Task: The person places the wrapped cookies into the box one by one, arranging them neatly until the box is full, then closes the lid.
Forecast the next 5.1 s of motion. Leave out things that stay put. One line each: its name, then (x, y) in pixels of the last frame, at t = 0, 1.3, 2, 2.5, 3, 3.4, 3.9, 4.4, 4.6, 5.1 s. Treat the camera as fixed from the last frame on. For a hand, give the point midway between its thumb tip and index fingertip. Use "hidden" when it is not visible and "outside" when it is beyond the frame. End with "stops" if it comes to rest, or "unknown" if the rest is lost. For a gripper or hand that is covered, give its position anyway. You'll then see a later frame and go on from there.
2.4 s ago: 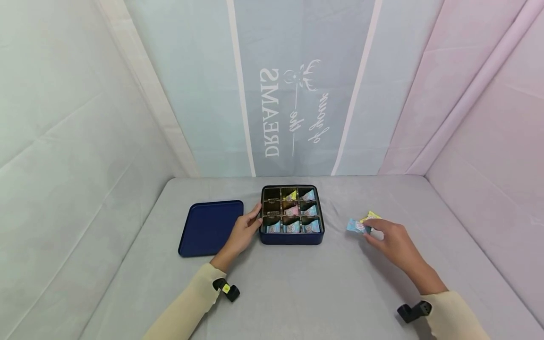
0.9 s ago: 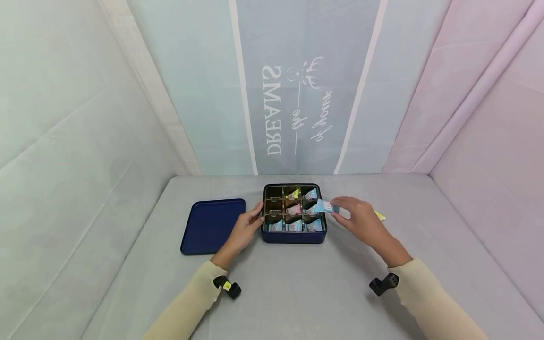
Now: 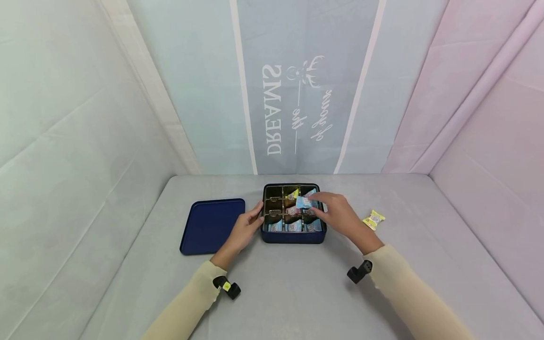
light blue wrapped cookie: (308, 203) (276, 207) stops
right hand: (314, 205) (282, 208) (277, 211) (275, 214) (275, 214) (276, 216) (277, 215) (283, 217) (288, 217) (298, 220)

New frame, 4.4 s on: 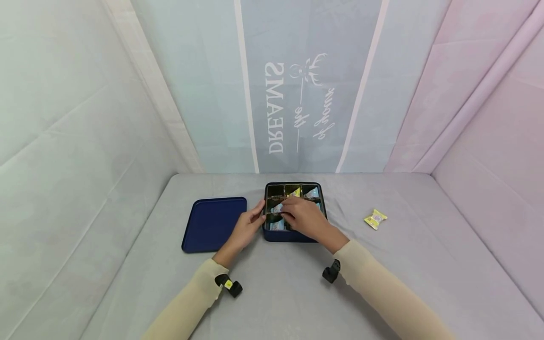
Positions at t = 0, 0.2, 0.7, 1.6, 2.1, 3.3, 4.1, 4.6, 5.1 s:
right hand: (285, 215) (290, 216) (300, 219) (323, 219) (336, 216) (363, 215) (373, 220) (375, 224) (376, 226)

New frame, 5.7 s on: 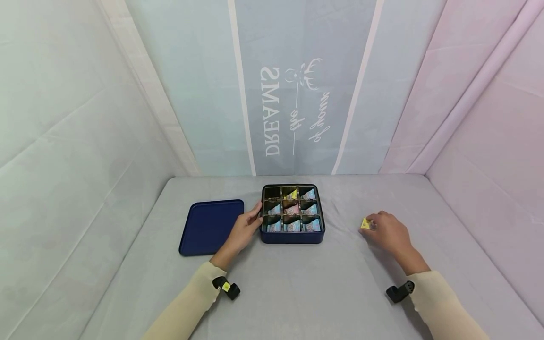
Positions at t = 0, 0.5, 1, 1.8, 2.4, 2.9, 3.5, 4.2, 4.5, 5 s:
yellow wrapped cookie: (368, 224) (372, 228) (371, 226) (359, 217) (351, 209) (341, 202) (329, 196) (314, 191) (304, 189) (294, 191)
right hand: (371, 229) (379, 231) (378, 230) (365, 219) (356, 210) (345, 203) (334, 195) (317, 192) (308, 191) (299, 192)

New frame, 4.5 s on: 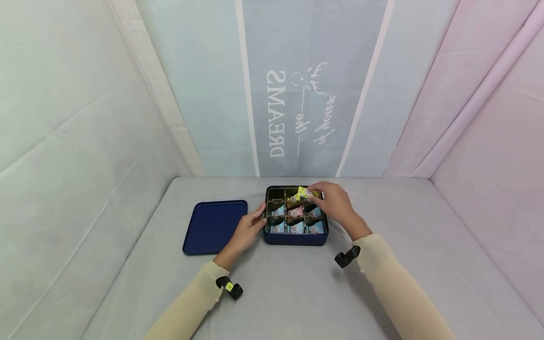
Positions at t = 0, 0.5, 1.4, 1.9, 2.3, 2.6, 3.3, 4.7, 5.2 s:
yellow wrapped cookie: (309, 194) (299, 194) (282, 193) (277, 194) (276, 194) (275, 195) (274, 198) hidden (282, 199)
left hand: (269, 212) (269, 213) (268, 214) (269, 212) (269, 211) (269, 211) (268, 214) (268, 211) (256, 216)
right hand: (313, 195) (303, 195) (286, 195) (280, 195) (280, 195) (280, 195) (277, 200) (273, 203) (255, 215)

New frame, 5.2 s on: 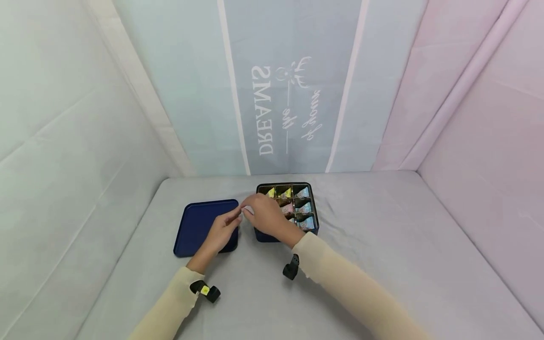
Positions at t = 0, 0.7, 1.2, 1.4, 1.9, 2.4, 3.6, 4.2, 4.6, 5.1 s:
dark blue square tin lid: (207, 228) (207, 228) (207, 228) (207, 228) (209, 227) (209, 227) (210, 222) (232, 212) (249, 204) (263, 197)
left hand: (244, 213) (224, 214) (201, 215) (199, 218) (190, 223) (183, 226) (183, 231) (202, 217) (218, 208) (230, 198)
right hand: (243, 210) (232, 239) (229, 245) (230, 243) (231, 244) (231, 243) (231, 223) (257, 210) (276, 202) (296, 191)

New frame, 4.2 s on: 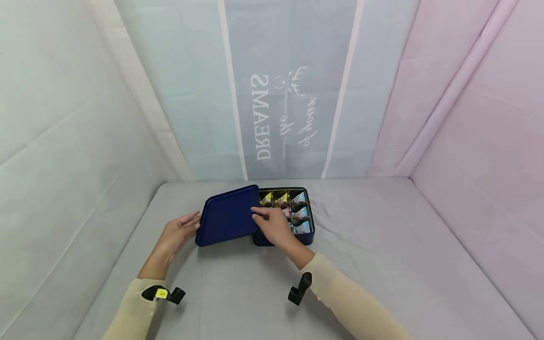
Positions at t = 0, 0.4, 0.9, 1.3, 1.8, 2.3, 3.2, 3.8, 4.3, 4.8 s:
dark blue square tin lid: (230, 215) (246, 208) (260, 199) (265, 195) (268, 189) (271, 196) (276, 205) (280, 209) stops
left hand: (200, 219) (216, 211) (228, 202) (233, 198) (237, 194) (241, 202) (248, 206) (256, 211) (262, 214) (263, 213)
right hand: (254, 213) (272, 205) (293, 195) (298, 191) (306, 189) (307, 196) (310, 194) (309, 199) stops

